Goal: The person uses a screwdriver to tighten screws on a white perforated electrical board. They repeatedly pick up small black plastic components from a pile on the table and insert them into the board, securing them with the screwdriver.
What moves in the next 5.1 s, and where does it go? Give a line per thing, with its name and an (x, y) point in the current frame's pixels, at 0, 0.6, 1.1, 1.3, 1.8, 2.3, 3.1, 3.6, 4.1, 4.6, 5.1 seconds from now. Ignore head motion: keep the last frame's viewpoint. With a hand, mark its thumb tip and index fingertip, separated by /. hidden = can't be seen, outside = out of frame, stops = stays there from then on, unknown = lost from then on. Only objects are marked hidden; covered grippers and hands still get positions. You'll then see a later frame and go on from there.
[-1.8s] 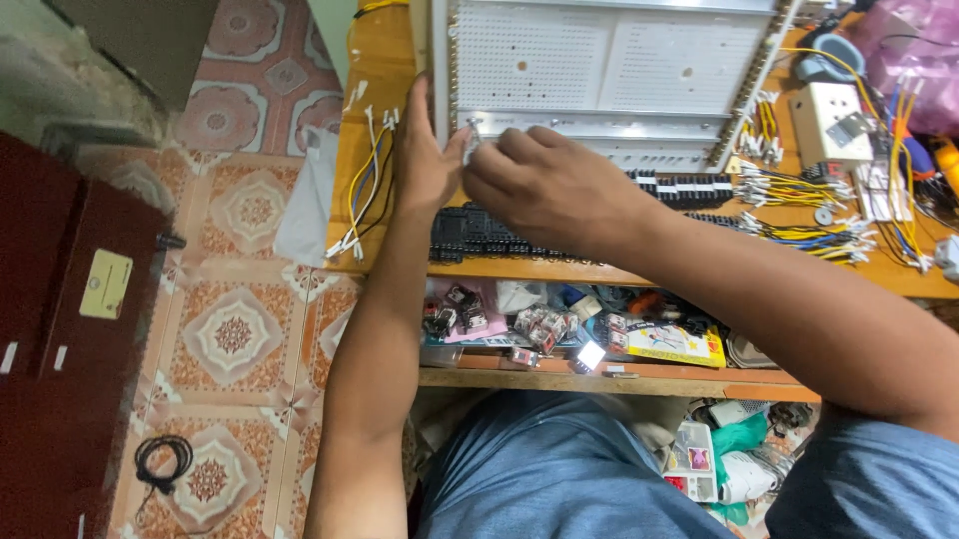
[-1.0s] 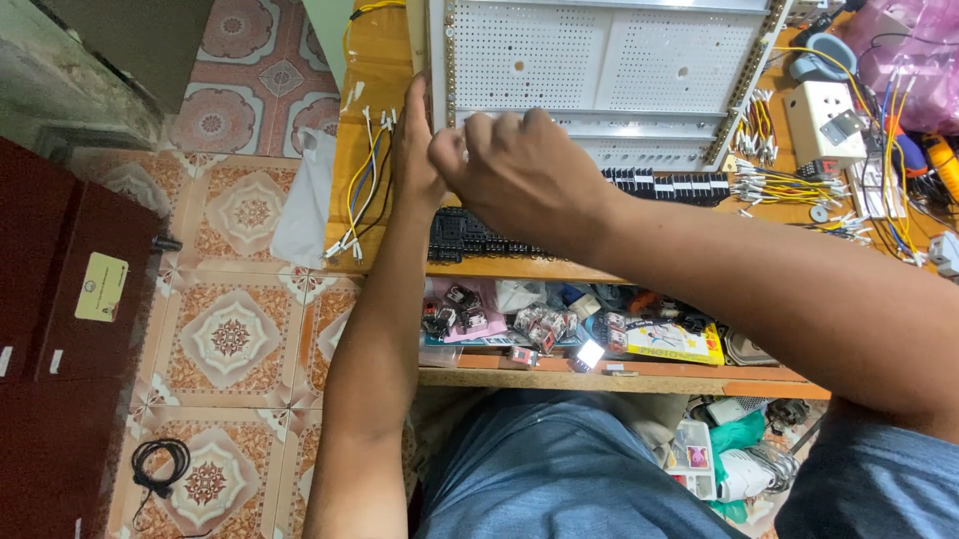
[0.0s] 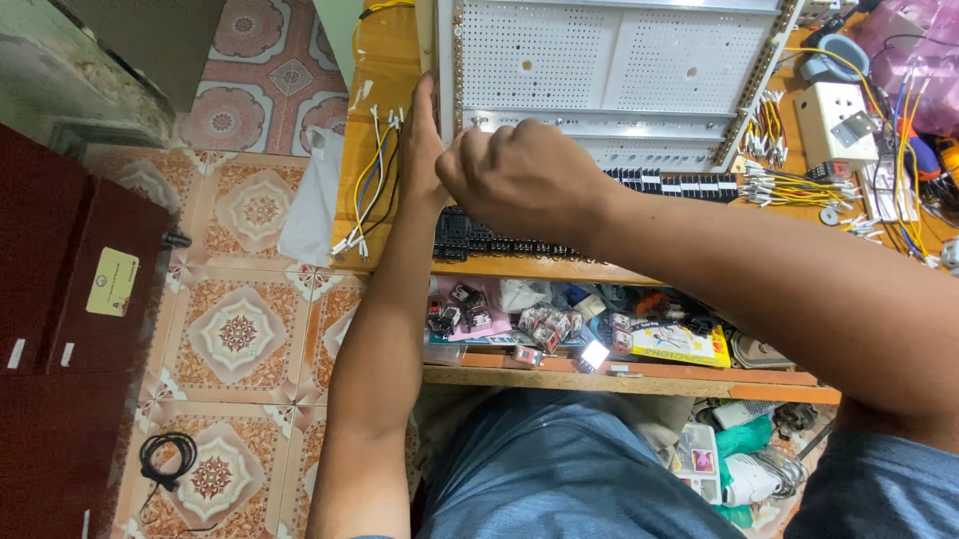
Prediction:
orange and blue screwdriver: hidden hidden hidden hidden hidden hidden (513, 143) outside outside outside outside
left hand: (465, 126)/(428, 73) (463, 120)/(425, 72) (461, 117)/(426, 70) (465, 115)/(422, 73) (462, 115)/(428, 68) (463, 117)/(429, 69) (467, 126)/(432, 55) (490, 136)/(489, 104) (574, 145)/(578, 102) (592, 136)/(600, 106) (645, 138)/(653, 96)
right hand: (469, 159)/(469, 153) (458, 168)/(458, 160) (456, 167)/(441, 153) (455, 163)/(454, 140) (462, 162)/(451, 165) (459, 156)/(473, 165) (512, 155)/(545, 153) outside outside outside outside

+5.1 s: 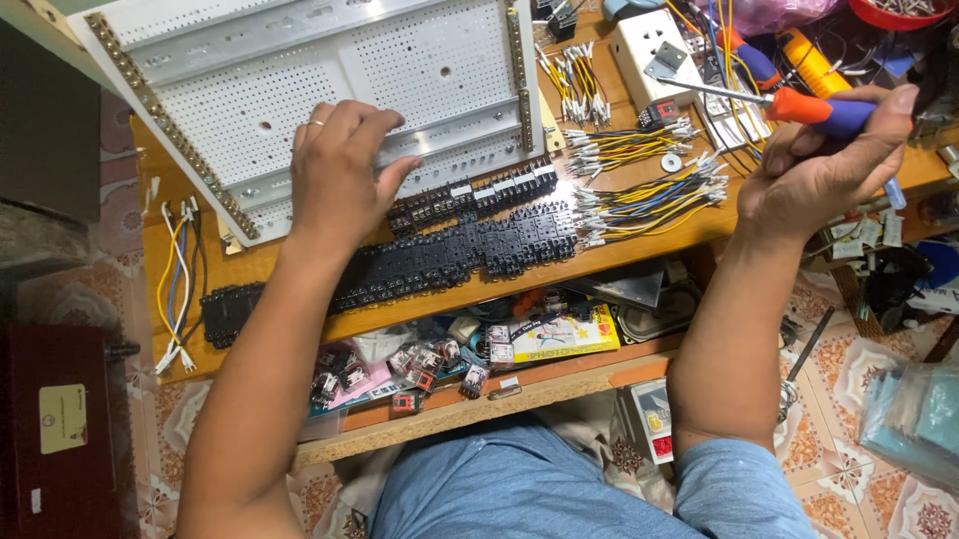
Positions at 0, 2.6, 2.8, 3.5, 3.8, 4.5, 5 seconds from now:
orange and blue screwdriver: (802, 108) (492, 329) (490, 331) (449, 321) (425, 297) (452, 243) (446, 253)
left hand: (416, 165)/(399, 123) (470, 338)/(489, 319) (464, 337)/(483, 321) (430, 298)/(439, 303) (403, 267)/(422, 279) (336, 251)/(351, 249) (342, 248)/(352, 248)

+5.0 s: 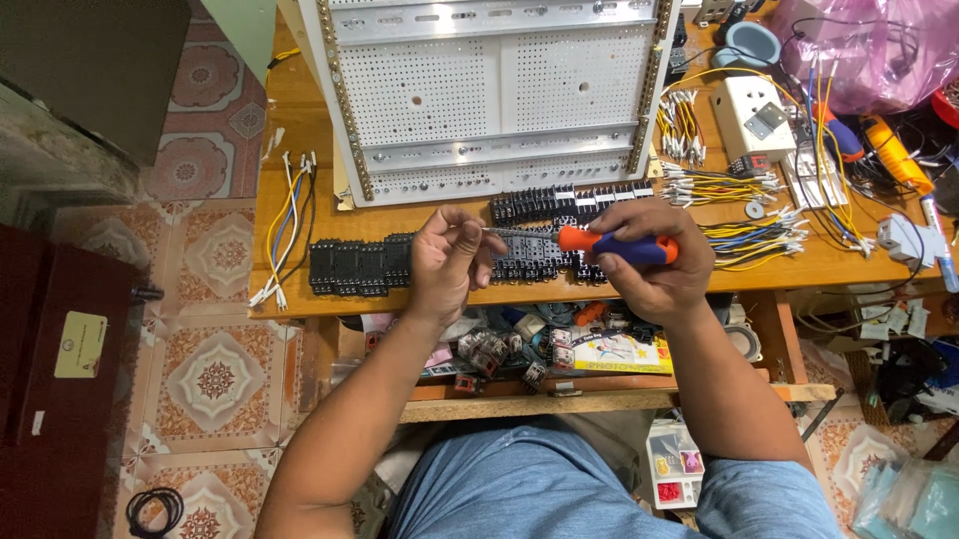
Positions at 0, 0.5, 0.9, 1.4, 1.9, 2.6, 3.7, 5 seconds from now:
orange and blue screwdriver: (584, 240) (586, 241) (605, 186) (590, 175) (566, 181) (545, 170) (543, 171) (540, 163)
left hand: (472, 220)/(474, 224) (474, 222)/(480, 214) (485, 196)/(462, 164) (513, 167)/(525, 128) (504, 160)/(523, 134) stops
right hand: (601, 252)/(627, 237) (607, 255)/(627, 242) (610, 200)/(636, 199) (597, 186)/(612, 186) (570, 205)/(574, 196) (565, 204)/(559, 191) (545, 209)/(546, 193) (550, 207)/(561, 181)

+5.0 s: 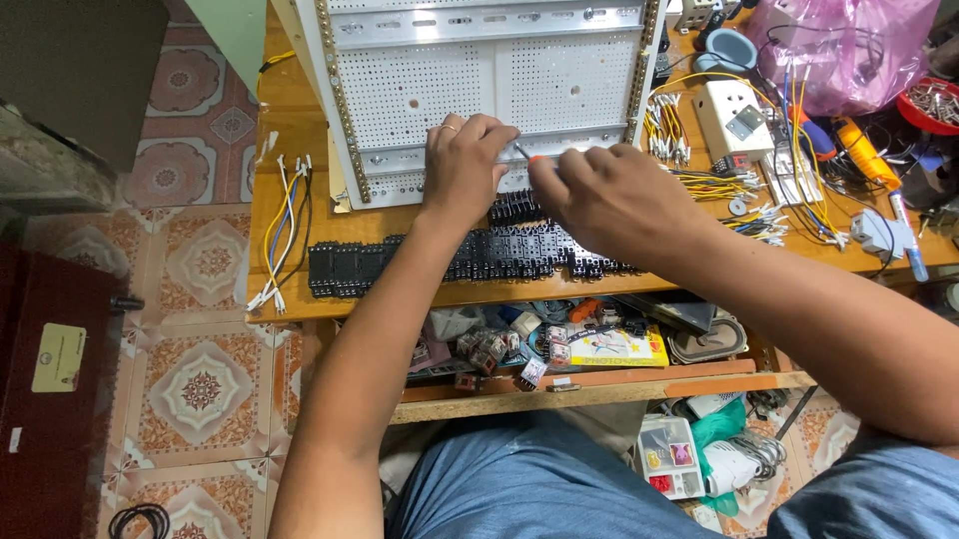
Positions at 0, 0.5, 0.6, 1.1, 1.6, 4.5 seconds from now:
orange and blue screwdriver: (538, 162) (542, 167) (529, 160) (534, 168) (529, 168) (646, 191)
right hand: (548, 204)/(557, 180) (544, 196)/(579, 180) (546, 199)/(565, 182) (541, 203)/(561, 181) (536, 203)/(552, 184) (667, 193)/(682, 187)

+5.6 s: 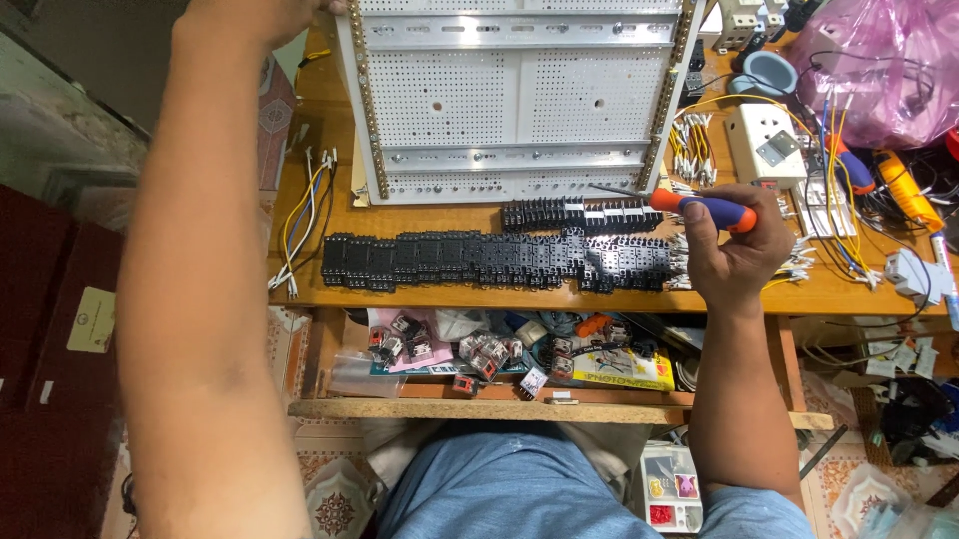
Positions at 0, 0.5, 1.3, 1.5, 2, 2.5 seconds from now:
left hand: (359, 3)/outside (484, 226)/(490, 144) (426, 290)/(404, 223) (433, 287)/(411, 226) (402, 303)/(415, 233) (404, 287)/(414, 232)
right hand: (695, 204)/(710, 200) (693, 205)/(706, 200) (730, 197)/(735, 196) stops

